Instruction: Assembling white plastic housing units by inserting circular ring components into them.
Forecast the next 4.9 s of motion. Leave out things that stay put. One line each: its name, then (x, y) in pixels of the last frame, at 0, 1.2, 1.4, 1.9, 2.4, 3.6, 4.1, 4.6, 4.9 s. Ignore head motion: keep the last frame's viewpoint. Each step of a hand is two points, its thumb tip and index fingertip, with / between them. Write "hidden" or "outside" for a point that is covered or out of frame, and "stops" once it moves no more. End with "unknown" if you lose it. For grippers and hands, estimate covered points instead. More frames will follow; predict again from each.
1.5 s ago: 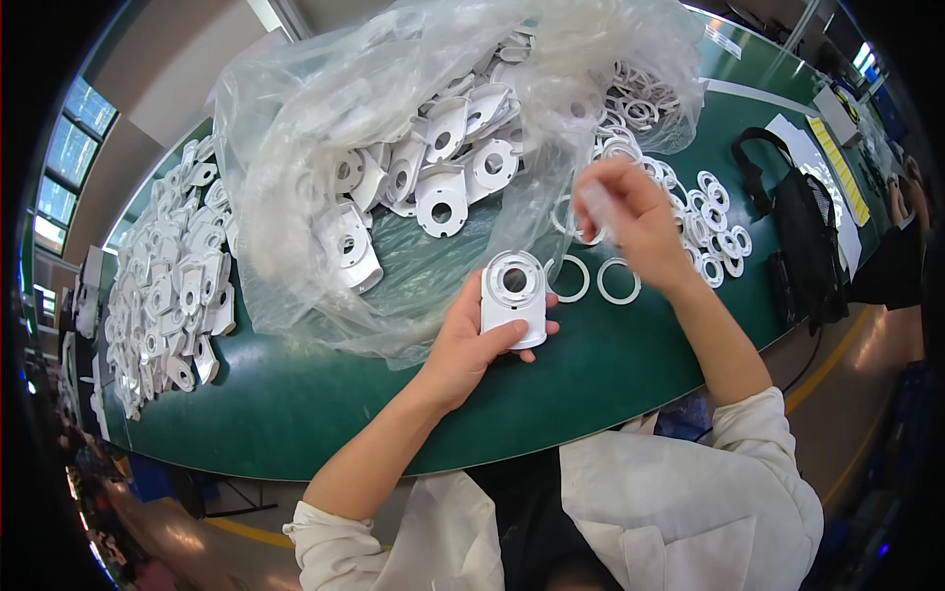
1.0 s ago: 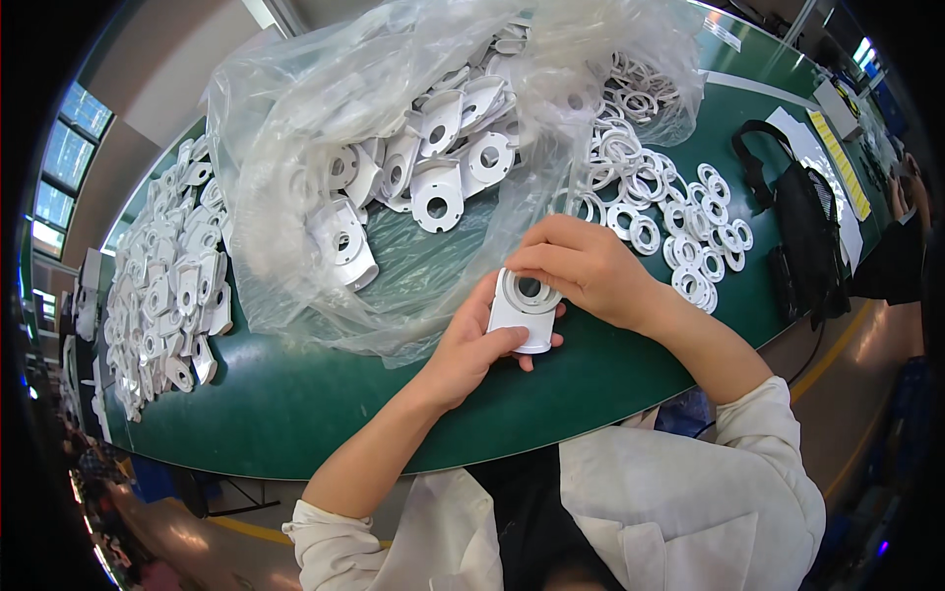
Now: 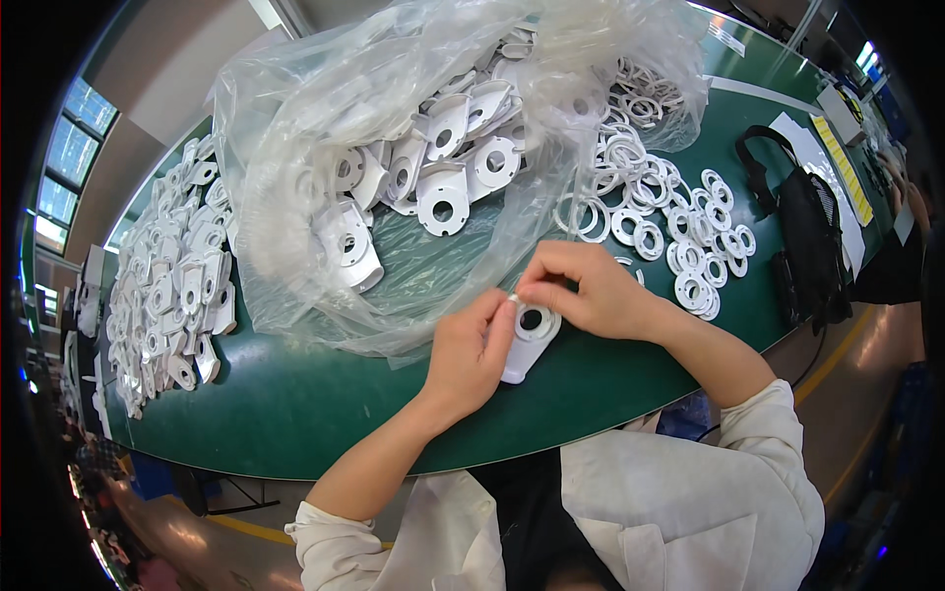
white plastic housing: (529, 337) (520, 288) (532, 299) (433, 250) hidden hidden hidden hidden hidden
white plastic housing: (349, 247) (349, 247) (349, 247) (349, 247) (349, 247) (463, 243) (498, 294) (481, 284) (489, 283)
thin white split ring: (533, 319) (508, 274) (530, 283) (414, 229) hidden hidden hidden hidden hidden
thin white split ring: hidden hidden hidden hidden (574, 214) (574, 214) (574, 214) (572, 217) (589, 195)
flat white ring insert: hidden hidden hidden hidden hidden (531, 269) (495, 266) (473, 264) (484, 264)
left hand: (509, 307)/(507, 317) (535, 316)/(523, 286) (538, 330)/(523, 298) (419, 277)/(425, 276) (217, 239)/(195, 228) (442, 256)/(446, 239) (459, 269)/(498, 259) (461, 271)/(481, 252) (493, 300)/(493, 255)
right hand: (530, 294)/(529, 289) (530, 255)/(535, 253) (518, 285)/(544, 270) (561, 232)/(557, 231) (693, 173)/(691, 159) (548, 282)/(541, 262) (503, 364)/(473, 293) (581, 232)/(596, 222) (603, 205)/(605, 204)

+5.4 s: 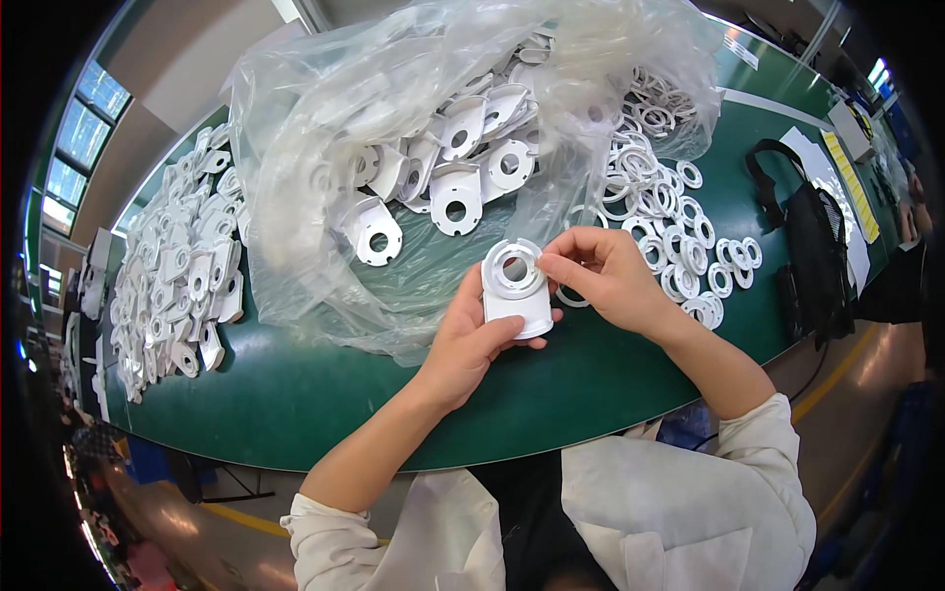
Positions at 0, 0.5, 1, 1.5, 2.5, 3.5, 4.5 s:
white plastic housing: (517, 290) (510, 296) (529, 324) (526, 339) (530, 323) (499, 303) hidden
white plastic housing: (374, 232) (374, 232) (374, 232) (374, 232) (374, 232) (374, 232) (408, 237)
thin white split ring: (515, 263) (511, 276) (536, 307) (530, 323) (518, 320) (495, 281) hidden
flat white ring insert: (514, 269) (511, 277) (536, 308) (528, 323) (518, 320) (495, 281) hidden
left hand: (521, 320)/(518, 254) (513, 296)/(514, 263) (519, 309)/(519, 301) (511, 304)/(509, 315) (504, 293)/(494, 310) (502, 325)/(501, 279) (431, 249)/(415, 253)
right hand: (544, 262)/(539, 266) (543, 282)/(549, 272) (546, 284)/(535, 279) (530, 298)/(532, 293) (530, 298)/(525, 294) (553, 272)/(546, 267) (681, 182)/(687, 153)

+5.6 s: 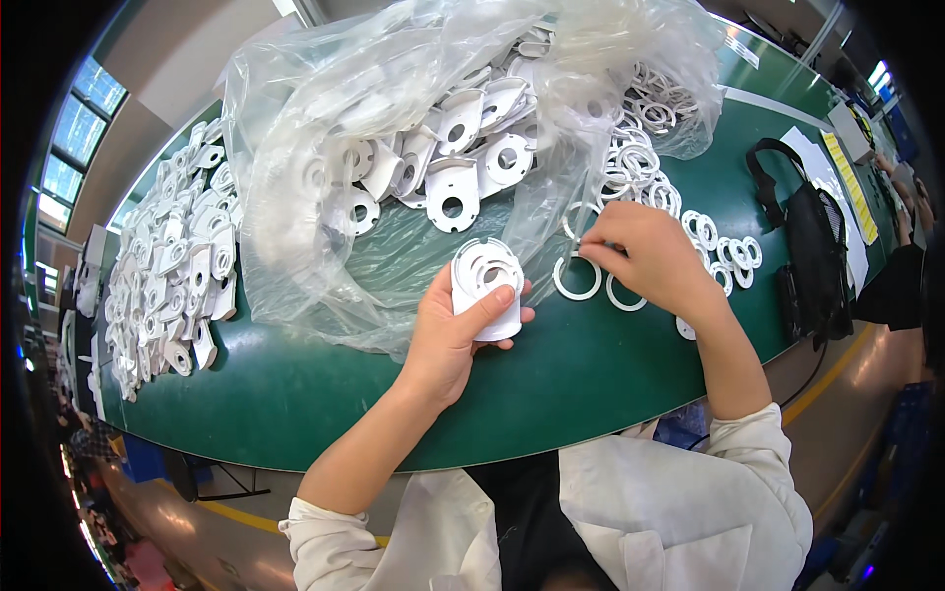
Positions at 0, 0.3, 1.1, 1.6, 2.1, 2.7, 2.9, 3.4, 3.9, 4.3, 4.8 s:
white plastic housing: (486, 290) (491, 294) (521, 301) (528, 320) (527, 343) (539, 303) (538, 308) (535, 320) (532, 299) (468, 271) hidden
thin white split ring: (577, 276) (587, 290) (522, 279) (537, 301) (533, 325) (524, 306) (522, 310) (518, 317) (532, 283) (465, 245) hidden
flat white ring insert: (490, 273) (488, 270) (521, 280) (537, 302) (532, 326) (524, 306) (522, 310) (517, 317) (531, 283) (465, 245) hidden
left hand: (511, 284)/(499, 262) (498, 276)/(505, 269) (523, 307)/(524, 264) (533, 318)/(529, 293) (515, 308)/(508, 320) (503, 289)/(517, 303) (501, 290)/(501, 313) (505, 291)/(501, 317) (541, 323)/(515, 288) (472, 288)/(467, 265) (142, 246)/(140, 262)
right hand: (594, 247)/(595, 240) (596, 263)/(596, 251) (545, 263)/(536, 249) (542, 281)/(529, 274) (533, 303)/(540, 294) (541, 275)/(527, 271) (538, 285)/(528, 278) (533, 298)/(533, 297) (531, 272)/(537, 280) (549, 265)/(532, 255) (703, 201)/(697, 171)

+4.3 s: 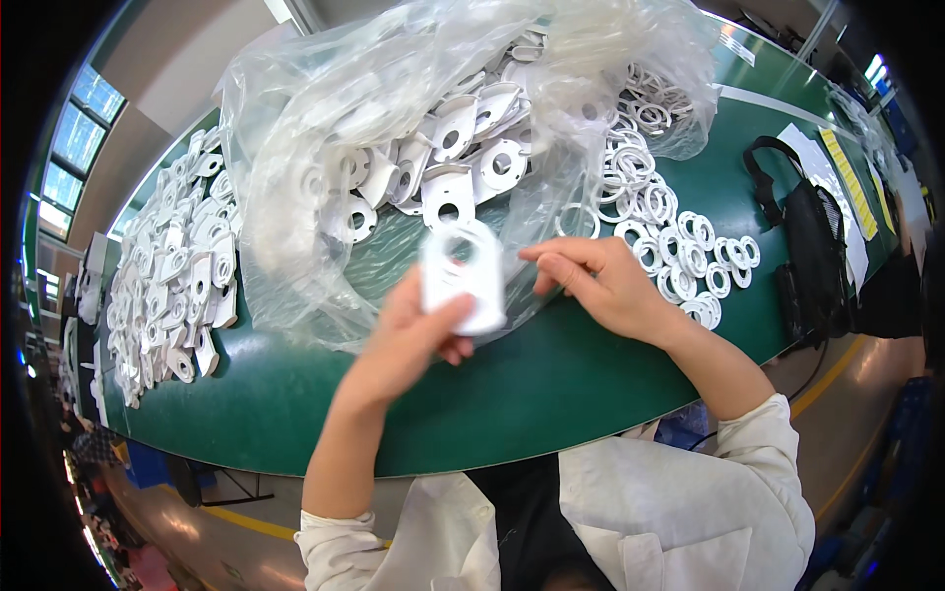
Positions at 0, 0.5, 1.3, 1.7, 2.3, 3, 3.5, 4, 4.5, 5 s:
white plastic housing: (378, 177) (378, 177) (373, 194) (523, 300) (506, 297) (497, 279) (513, 297) (513, 294) (512, 306) (529, 329)
thin white split ring: (627, 290) (627, 290) (627, 290) hidden hidden (628, 294) (520, 254) (514, 272) (518, 284) (537, 311)
flat white ring insert: hidden hidden hidden (559, 250) (516, 270) (488, 258) (515, 276) (515, 277) (518, 288) (535, 313)
left hand: (468, 294)/(464, 270) (143, 254)/(142, 270) (369, 217)/(371, 201) (487, 290)/(484, 300) (485, 280)/(499, 256) (489, 283)/(500, 249) (511, 323)/(518, 265) (510, 308)/(517, 265) (518, 312)/(523, 274) (519, 311)/(512, 310)
right hand: (545, 269)/(527, 259) (699, 201)/(693, 171) (665, 164)/(667, 145) (569, 263)/(565, 260) (532, 333)/(521, 310) (621, 277)/(616, 264) (567, 272)/(549, 266) (563, 297)/(545, 281) (550, 295)/(531, 277) (542, 296)/(539, 290)

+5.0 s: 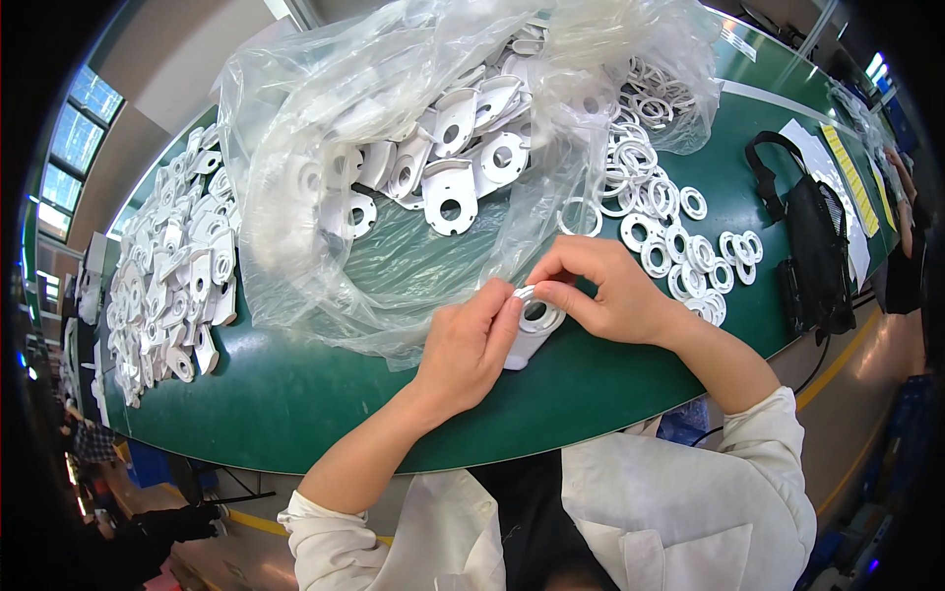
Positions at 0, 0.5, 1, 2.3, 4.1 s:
white plastic housing: (530, 325) (524, 268) (537, 304) (521, 291) hidden
white plastic housing: (450, 198) (450, 198) (450, 198) (450, 198) (466, 280)
thin white split ring: (537, 307) (511, 255) (521, 306) (521, 270) hidden
flat white ring insert: (536, 309) (511, 257) (521, 306) (521, 272) hidden
left hand: (519, 307)/(513, 305) (509, 285)/(508, 263) (502, 290)/(504, 306) (529, 325)/(524, 270) (381, 238)/(459, 232)
right hand: (543, 291)/(540, 285) (550, 247)/(528, 245) (538, 282)/(523, 271) (544, 264)/(544, 270) (685, 213)/(682, 190)

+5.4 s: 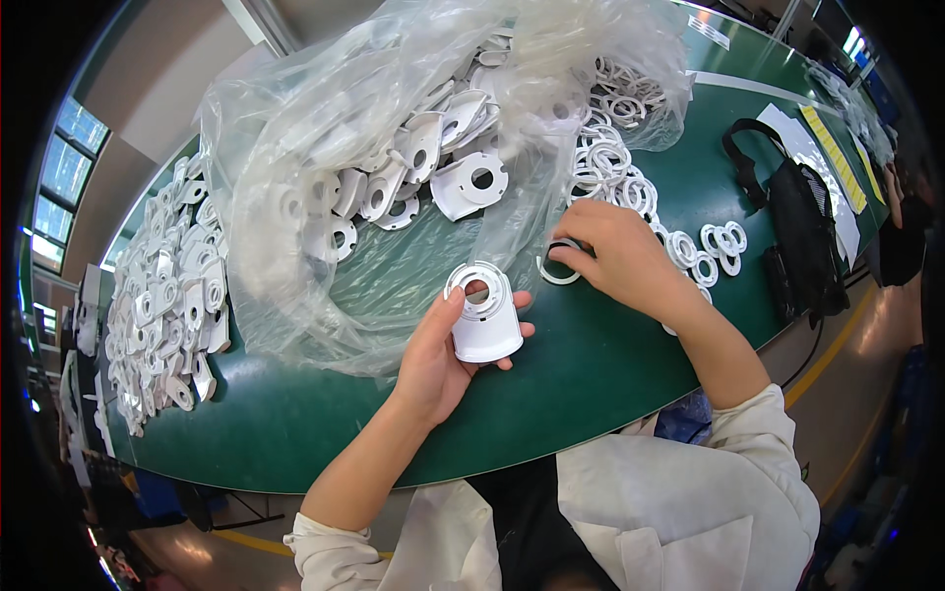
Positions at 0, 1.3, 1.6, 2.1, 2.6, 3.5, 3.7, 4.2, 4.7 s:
white plastic housing: (483, 312) (504, 317) (504, 329) (514, 353) (519, 299) (506, 291) (516, 303) (513, 316) (197, 247)
thin white split ring: (560, 262) (500, 294) (510, 310) (517, 334) (508, 295) (495, 273) (511, 285) (512, 291) (190, 236)
flat white ring insert: (477, 291) (502, 297) (511, 311) (516, 335) (509, 296) (496, 274) (512, 287) (516, 289) (189, 237)
left hand: (452, 284)/(495, 279) (504, 320)/(507, 276) (515, 330)/(509, 282) (496, 318)/(487, 332) (508, 317)/(509, 294) (511, 314)/(489, 277) (522, 330)/(500, 301) (512, 340)/(516, 298) (186, 260)/(205, 264)
right hand: (559, 258)/(565, 244) (517, 285)/(527, 282) (515, 288)/(503, 286) (516, 310)/(518, 305) (519, 267)/(506, 268) (514, 270)/(513, 262) (513, 273)/(522, 271) (534, 289)/(534, 283) (528, 307)/(531, 302)

